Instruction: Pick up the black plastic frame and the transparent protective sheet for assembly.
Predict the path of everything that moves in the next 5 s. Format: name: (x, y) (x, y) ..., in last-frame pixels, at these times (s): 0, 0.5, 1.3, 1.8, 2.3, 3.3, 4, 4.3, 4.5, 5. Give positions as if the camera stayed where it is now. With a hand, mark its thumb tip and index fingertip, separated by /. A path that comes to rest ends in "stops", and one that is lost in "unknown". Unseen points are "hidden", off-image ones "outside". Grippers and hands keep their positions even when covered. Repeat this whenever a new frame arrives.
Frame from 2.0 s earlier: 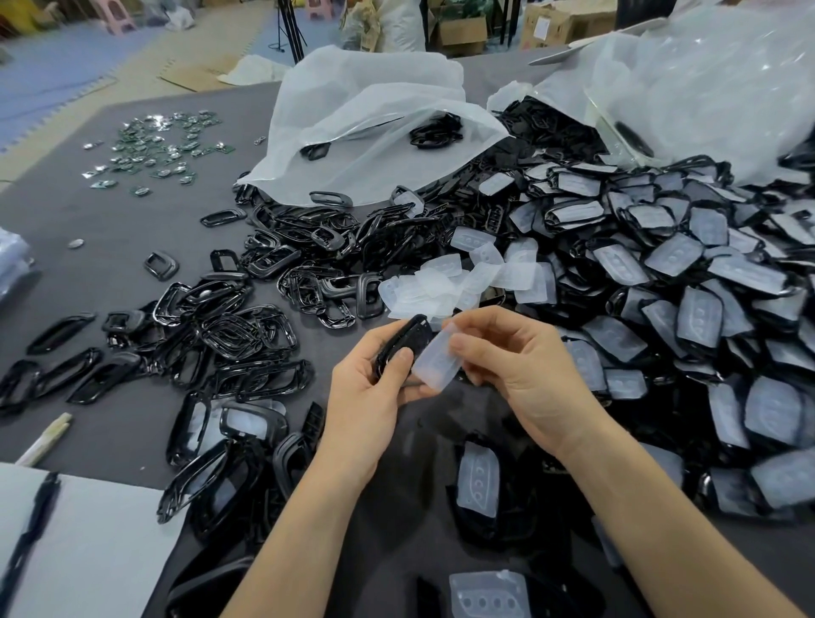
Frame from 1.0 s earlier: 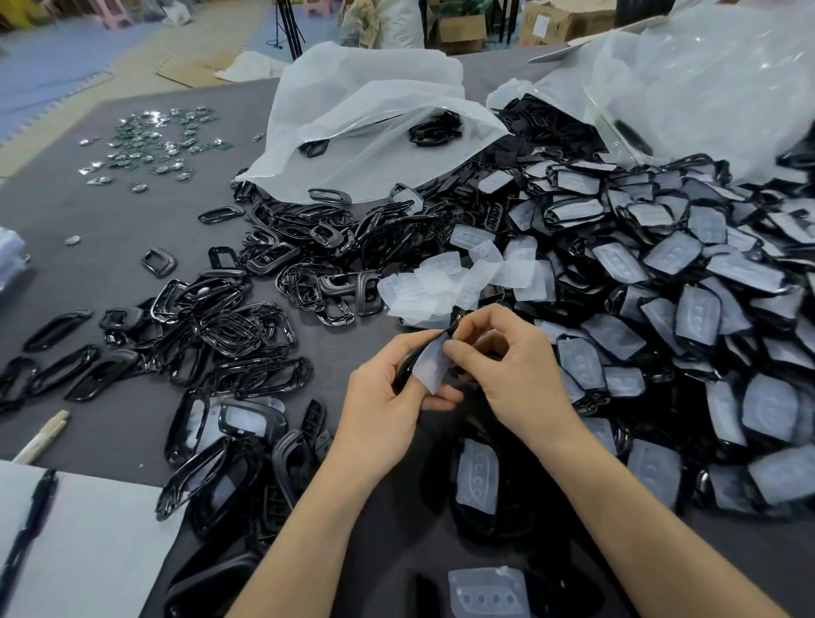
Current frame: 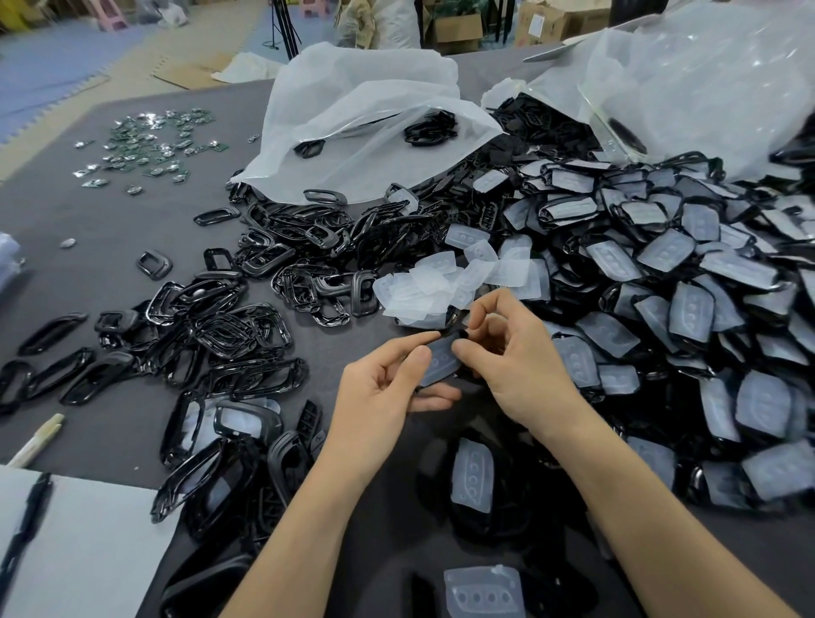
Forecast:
black key fob shell: (436, 359) (431, 365) (434, 358) (446, 345) (444, 354) (447, 335) (477, 336) (641, 260) (710, 277) (709, 277)
translucent protective sheet: (439, 361) (436, 367) (435, 358) (447, 343) (444, 350) hidden (477, 338) (639, 260) (711, 274) (709, 276)
left hand: (424, 347)/(443, 334) (417, 353)/(439, 345) (432, 362)/(444, 339) (453, 370)/(425, 297) (444, 368)/(458, 338) (438, 353)/(454, 311) (440, 379)/(467, 319) (456, 394)/(481, 355) (451, 403)/(470, 372) (466, 391)/(470, 380)
right hand: (453, 344)/(466, 330) (440, 342)/(437, 338) (448, 336)/(445, 336) (460, 324)/(457, 321) (455, 323)/(444, 334) (478, 299)/(460, 319) (489, 314)/(488, 309) (689, 239)/(679, 218) (769, 272)/(750, 261) (751, 273)/(747, 263)

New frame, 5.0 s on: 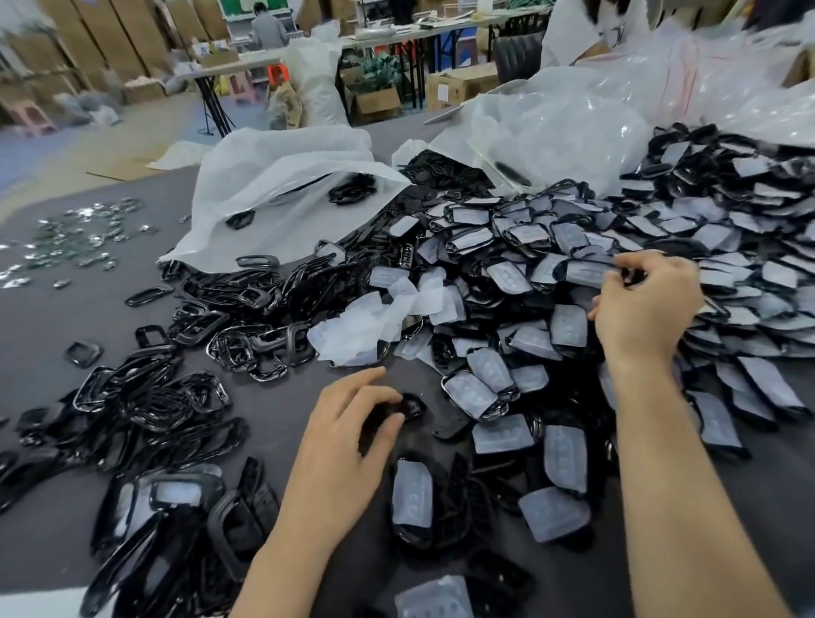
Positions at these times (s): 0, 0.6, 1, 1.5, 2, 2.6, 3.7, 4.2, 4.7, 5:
black key fob shell: (588, 274) (610, 272) stops
translucent protective sheet: (588, 273) (610, 270) stops
black plastic frame: hidden hidden hidden (275, 368) (344, 368) (330, 366) (358, 363) (363, 366) (372, 371) (377, 372)
black button insert: hidden hidden (363, 385) (381, 354) (367, 350) (390, 343) (386, 345) (389, 353) (380, 370) (380, 372)
left hand: (401, 412)/(404, 401) (440, 443)/(444, 444) (343, 395)/(332, 408) (305, 400)/(295, 367) (343, 379)/(322, 343) (331, 374)/(347, 359) (357, 385)/(367, 365) (360, 387)/(373, 366) (371, 392)/(385, 372) (376, 392)/(387, 373)
right hand: (617, 265)/(614, 257) (624, 262)/(617, 252) (363, 391)/(339, 366) (385, 353)/(373, 348) (375, 354)/(367, 344) (384, 344)/(382, 327) (402, 342)/(394, 335) (402, 343)/(399, 331) (389, 357)/(378, 349) (387, 353)/(382, 330)

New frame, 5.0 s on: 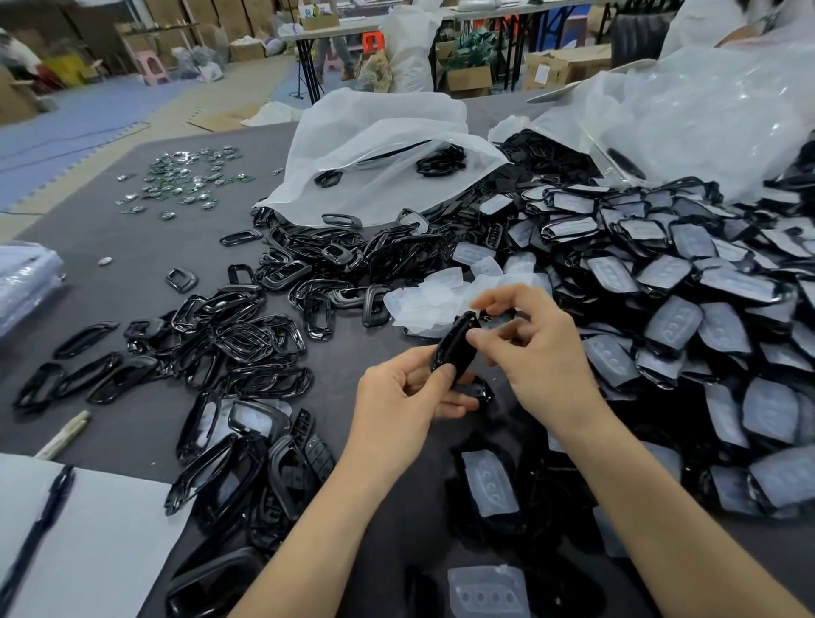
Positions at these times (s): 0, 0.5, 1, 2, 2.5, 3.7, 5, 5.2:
black plastic frame: (455, 348) (451, 347) (445, 347) (457, 345) (461, 341) (445, 339) (433, 366) (433, 366)
black button insert: (458, 348) (454, 347) (447, 347) (459, 344) (463, 339) (446, 335) (435, 365) (435, 365)
translucent protective sheet: hidden hidden hidden hidden hidden hidden (525, 285) (517, 308)
left hand: (449, 368)/(465, 350) (453, 364)/(461, 351) (441, 357)/(454, 361) (450, 363)/(448, 321) (441, 356)/(456, 329) (415, 333)/(436, 340) (429, 365)/(437, 342) (427, 366)/(436, 344)
right hand: (467, 330)/(470, 306) (468, 340)/(460, 325) (458, 343)/(460, 336) (479, 318)/(469, 323) (489, 315)/(480, 323) (473, 332)/(461, 328) (504, 323)/(509, 286) (541, 299)/(528, 292)

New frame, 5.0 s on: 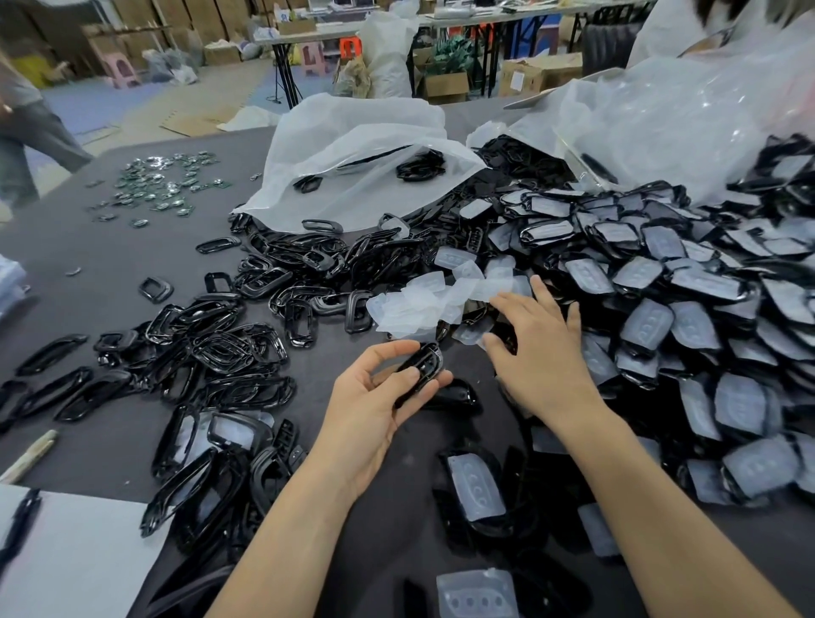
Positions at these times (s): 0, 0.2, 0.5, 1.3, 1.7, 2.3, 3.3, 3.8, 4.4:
black plastic frame: (418, 371) (418, 371) (418, 372) (430, 377) (433, 377) (422, 367) (417, 371) (421, 371) (431, 371)
black button insert: (420, 370) (421, 370) (421, 371) (433, 375) (436, 376) (424, 366) hidden hidden hidden
translucent protective sheet: (507, 288) (499, 311) (511, 318) (465, 331) (471, 339) (457, 342) (436, 376) (442, 374) (448, 370)
left hand: (414, 370)/(422, 346) (412, 370)/(421, 349) (414, 372)/(422, 349) (430, 374)/(450, 343) (432, 371)/(456, 342) (423, 368)/(435, 334) (441, 365)/(438, 333) (445, 368)/(450, 330) (444, 369)/(453, 342)
right hand: (487, 325)/(491, 289) (523, 301)/(510, 295) (529, 293)/(531, 282) (453, 333)/(456, 323) (449, 338)/(458, 318) (486, 331)/(460, 329) (442, 355)/(438, 350) (438, 360)/(447, 356) (451, 363)/(450, 349)

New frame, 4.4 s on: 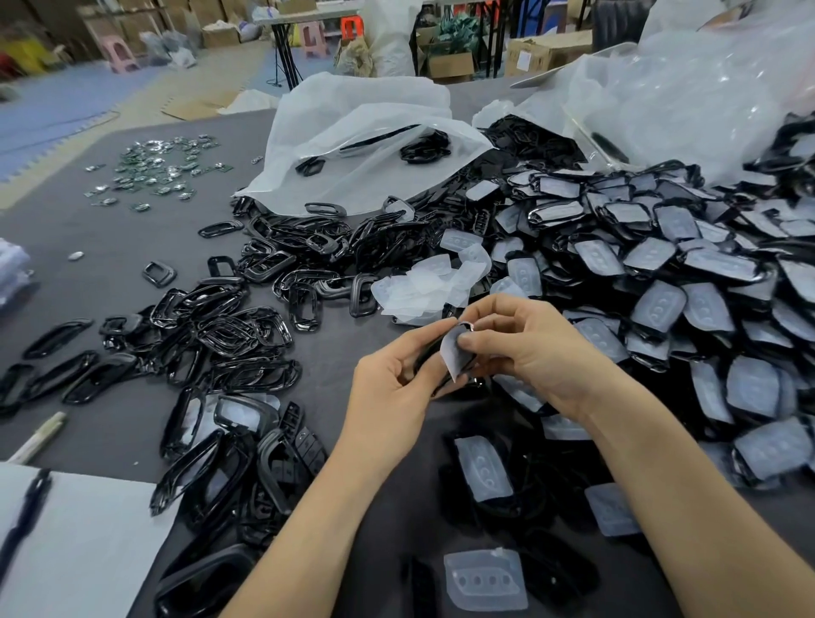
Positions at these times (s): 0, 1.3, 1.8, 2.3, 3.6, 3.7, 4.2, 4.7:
black plastic frame: (438, 353) (446, 355) (443, 344) (447, 352) (446, 346) (449, 345) (445, 335) (450, 337)
left hand: (450, 351)/(461, 323) (434, 354)/(463, 326) (429, 333)/(440, 310) (431, 344)/(451, 336) (434, 350)/(440, 300) (441, 349)/(461, 311) (431, 338)/(454, 323) (429, 336)/(455, 326)
right hand: (458, 345)/(457, 331) (461, 346)/(456, 329) (455, 325)/(452, 313) (456, 327)/(456, 324) (459, 324)/(462, 321) (459, 328)/(462, 324) (468, 317)/(454, 319) (465, 312)/(458, 325)

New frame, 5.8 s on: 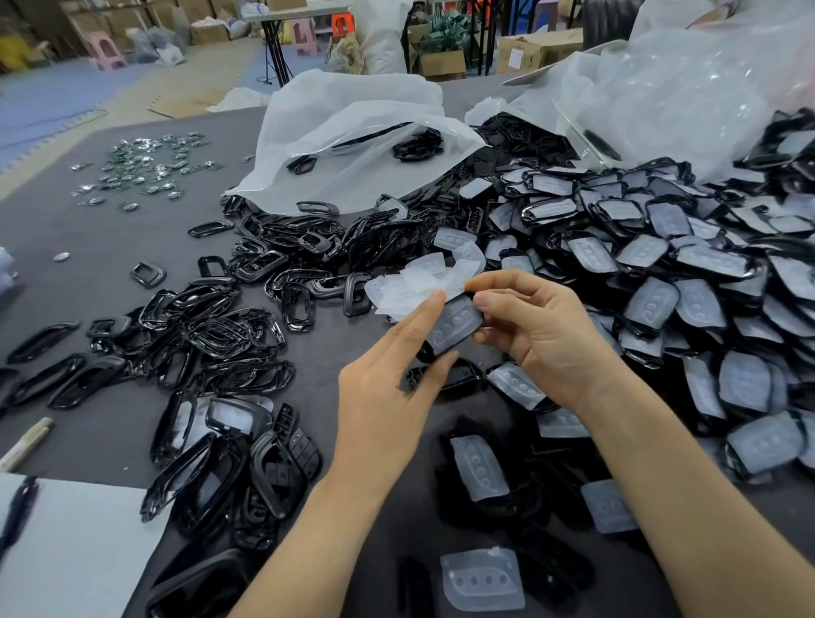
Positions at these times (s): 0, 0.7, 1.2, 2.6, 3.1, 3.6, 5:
black plastic frame: (451, 326) (449, 328) (446, 330) (697, 249) hidden hidden hidden
translucent protective sheet: (452, 324) (450, 325) (448, 327) (698, 246) hidden hidden hidden
glossy black fob casing: (452, 378) (452, 378) (452, 378) (452, 378) (450, 376) (435, 351) (447, 354)
left hand: (450, 350)/(431, 287) (449, 351)/(431, 286) (457, 342)/(435, 288) (404, 353)/(404, 325) (434, 380)/(432, 376) (405, 345)/(409, 349) (303, 312)/(305, 282)
right hand: (478, 300)/(466, 289) (476, 300)/(465, 290) (477, 298)/(463, 296) (726, 254)/(735, 244) (700, 244)/(700, 238) (448, 334)/(445, 332) (458, 333)/(457, 338)

